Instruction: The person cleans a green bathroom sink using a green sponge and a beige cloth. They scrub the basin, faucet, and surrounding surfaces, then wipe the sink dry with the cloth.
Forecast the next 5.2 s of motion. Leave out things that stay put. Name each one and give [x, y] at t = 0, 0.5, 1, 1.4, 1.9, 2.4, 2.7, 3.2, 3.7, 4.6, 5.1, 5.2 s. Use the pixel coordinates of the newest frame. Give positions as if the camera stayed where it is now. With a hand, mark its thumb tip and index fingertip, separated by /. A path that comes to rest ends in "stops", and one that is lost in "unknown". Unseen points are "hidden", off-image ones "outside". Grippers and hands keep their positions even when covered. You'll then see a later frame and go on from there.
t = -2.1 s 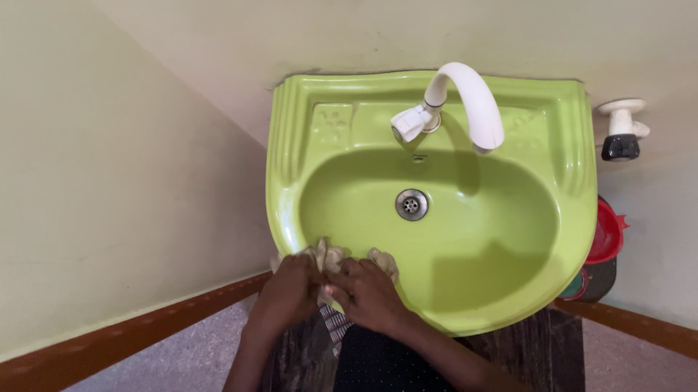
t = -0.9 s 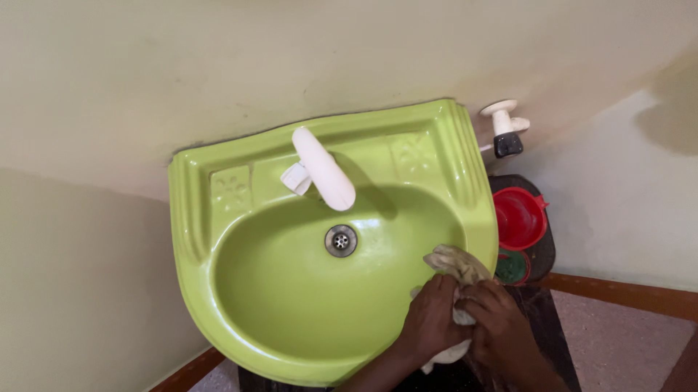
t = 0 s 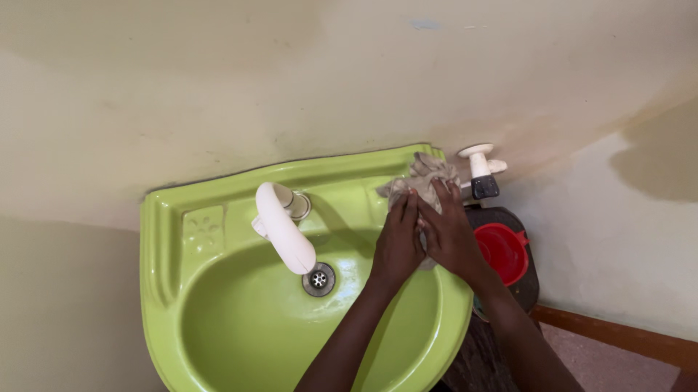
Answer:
beige cloth: [423, 183] [425, 169] [375, 182] [370, 182] [396, 198] [380, 209] [318, 242] [282, 260] [309, 259] [345, 257] [383, 279] [385, 290]
left hand: [419, 224]/[412, 191] [402, 220]/[395, 184] [343, 256]/[330, 221] [344, 250]/[326, 218] [389, 255]/[388, 224] [371, 274]/[356, 237] [314, 287]/[281, 259] [319, 301]/[292, 264] [340, 304]/[321, 263] [389, 298]/[380, 253] [405, 328]/[414, 309] [404, 334]/[414, 319]
right hand: [426, 223]/[415, 194] [408, 205]/[405, 179] [331, 223]/[328, 201] [328, 226]/[315, 199] [399, 239]/[391, 209] [363, 243]/[357, 218] [281, 253]/[283, 244] [300, 283]/[284, 258] [330, 284]/[318, 255] [388, 287]/[373, 250] [423, 326]/[415, 316] [415, 337]/[417, 327]

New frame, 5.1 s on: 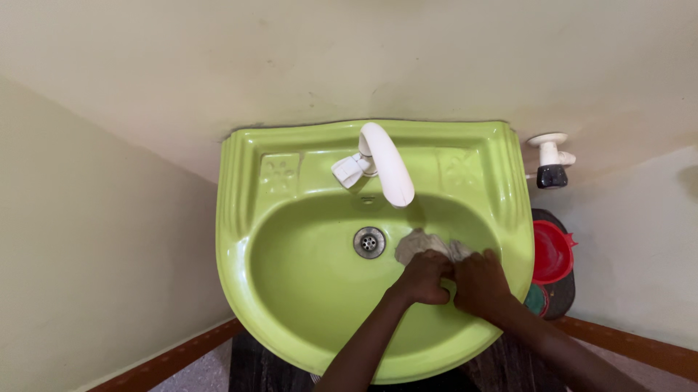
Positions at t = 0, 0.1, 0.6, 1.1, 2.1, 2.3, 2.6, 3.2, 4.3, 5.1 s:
beige cloth: [428, 247] [428, 257] [388, 294] [331, 276] [393, 246] [393, 262] [371, 302] [377, 249] [295, 269] [411, 303]
left hand: [442, 297]/[453, 281] [441, 302]/[452, 290] [391, 331]/[384, 325] [355, 308]/[346, 298] [405, 288]/[416, 267] [403, 303]/[406, 294] [375, 343]/[370, 335] [356, 273]/[359, 242] [285, 294]/[282, 291] [400, 337]/[411, 316]
right hand: [464, 295]/[456, 285] [456, 304]/[457, 296] [399, 340]/[404, 334] [358, 306]/[358, 285] [442, 277]/[440, 259] [432, 303]/[429, 288] [408, 335]/[402, 337] [380, 274]/[382, 244] [312, 301]/[290, 279] [439, 323]/[413, 317]

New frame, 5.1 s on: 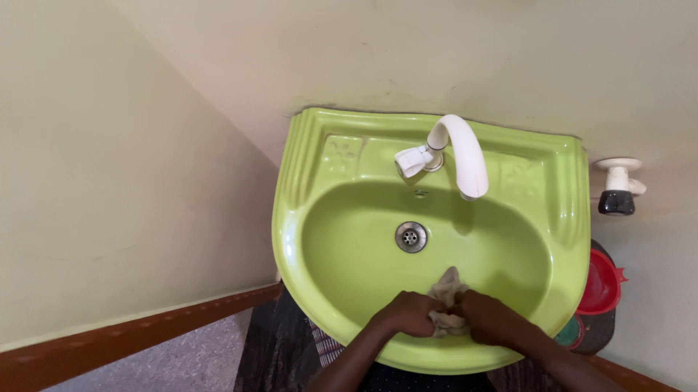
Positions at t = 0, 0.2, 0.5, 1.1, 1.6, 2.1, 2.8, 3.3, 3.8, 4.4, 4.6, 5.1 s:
beige cloth: [448, 302] [479, 298] [501, 316] [412, 251] [359, 152] [344, 142] [322, 124] [315, 149] [302, 206] [324, 280] [350, 306] [368, 302]
left hand: [433, 332]/[445, 314] [462, 332]/[478, 305] [478, 320]/[499, 302] [375, 265]/[384, 239] [332, 186]/[336, 159] [333, 169]/[333, 151] [312, 145]/[308, 119] [303, 179]/[293, 153] [302, 247]/[284, 211] [317, 324]/[314, 295] [355, 357]/[346, 326] [352, 352]/[348, 297]
right hand: [475, 326]/[447, 315] [489, 321]/[485, 303] [541, 316]/[518, 311] [439, 248]/[437, 243] [355, 200]/[362, 163] [341, 171]/[343, 151] [300, 167]/[307, 125] [302, 194]/[296, 156] [296, 261]/[290, 220] [346, 324]/[319, 312] [384, 357]/[361, 347] [355, 357]/[352, 304]

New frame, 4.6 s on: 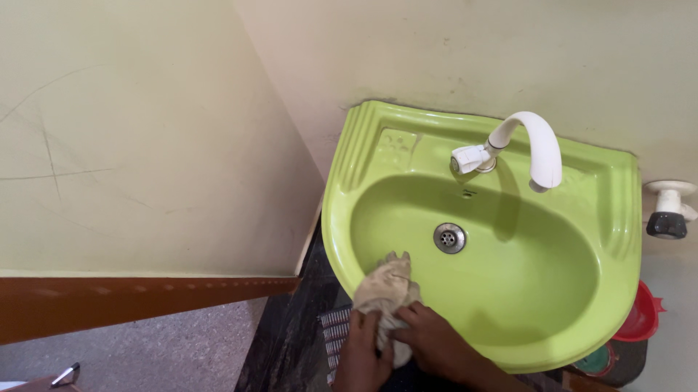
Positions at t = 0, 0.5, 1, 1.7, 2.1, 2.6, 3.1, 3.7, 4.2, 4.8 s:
beige cloth: [386, 294] [403, 292] [431, 303] [510, 320] [547, 311] [578, 316] [572, 301] [601, 242] [622, 168] [570, 158]
left hand: [388, 343]/[381, 311] [383, 339]/[386, 284] [406, 352]/[418, 308] [503, 386]/[506, 329] [554, 376]/[550, 314] [586, 361]/[578, 293] [558, 300]/[557, 284] [590, 238]/[587, 231] [608, 164]/[598, 159] [538, 188]/[545, 160]
right hand: [414, 349]/[392, 337] [384, 345]/[388, 293] [427, 365]/[423, 317] [524, 384]/[505, 332] [566, 374]/[547, 318] [599, 347]/[593, 304] [547, 318]/[592, 302] [596, 249]/[627, 229] [616, 174]/[663, 170] [540, 182]/[552, 154]

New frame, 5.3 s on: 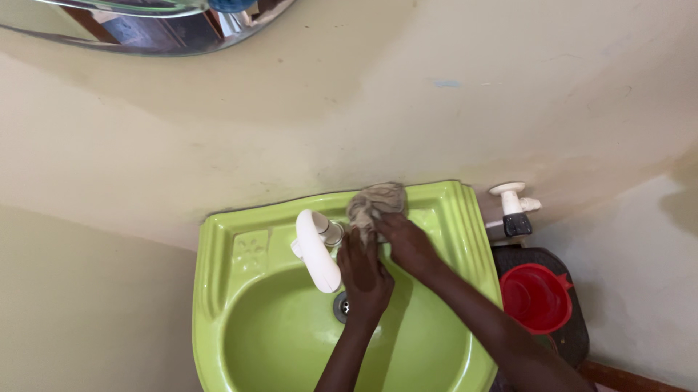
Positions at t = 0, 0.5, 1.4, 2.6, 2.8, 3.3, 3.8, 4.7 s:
beige cloth: [375, 207] [426, 233] [409, 281] [371, 297] [389, 303] [402, 354] [292, 349] [251, 245]
left hand: [378, 264]/[371, 230] [411, 284]/[425, 257] [376, 303]/[382, 291] [389, 351]/[384, 309] [407, 337]/[409, 301] [384, 387]/[391, 381] [278, 375]/[267, 362] [269, 285]/[252, 248]
right hand: [396, 242]/[375, 218] [438, 282]/[430, 262] [399, 317]/[395, 283] [396, 296]/[392, 294] [426, 301]/[427, 299] [426, 391]/[420, 380] outside/[281, 373] [268, 261]/[262, 245]

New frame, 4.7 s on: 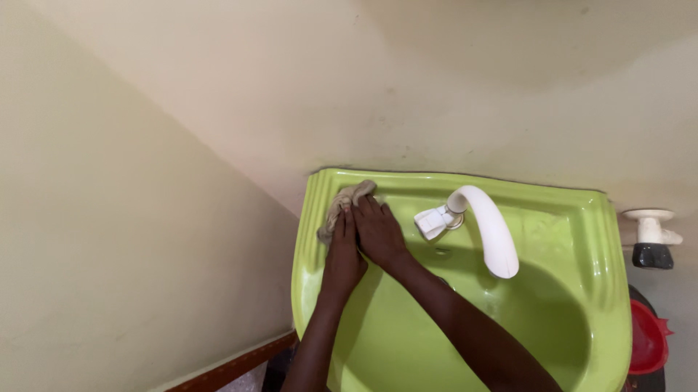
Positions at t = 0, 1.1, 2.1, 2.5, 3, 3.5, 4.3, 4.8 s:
beige cloth: [346, 205] [384, 212] [417, 263] [490, 255] [482, 225] [474, 214] [468, 219] [370, 251]
white curved faucet: [484, 221] [484, 221] [484, 221] [484, 221] [484, 221] [471, 217] [483, 216] [483, 216]
left hand: [356, 250]/[347, 208] [385, 249]/[380, 213] [394, 269]/[401, 261] [436, 256]/[416, 238] [425, 250]/[418, 249] [425, 241]/[391, 225] [443, 253]/[407, 230] [373, 269]/[354, 243]
right hand: [358, 225]/[354, 208] [387, 243]/[389, 215] [470, 308]/[452, 289] [501, 225]/[515, 201] [445, 230]/[449, 200] [440, 232]/[454, 192] [450, 243]/[455, 220] [381, 263]/[379, 244]

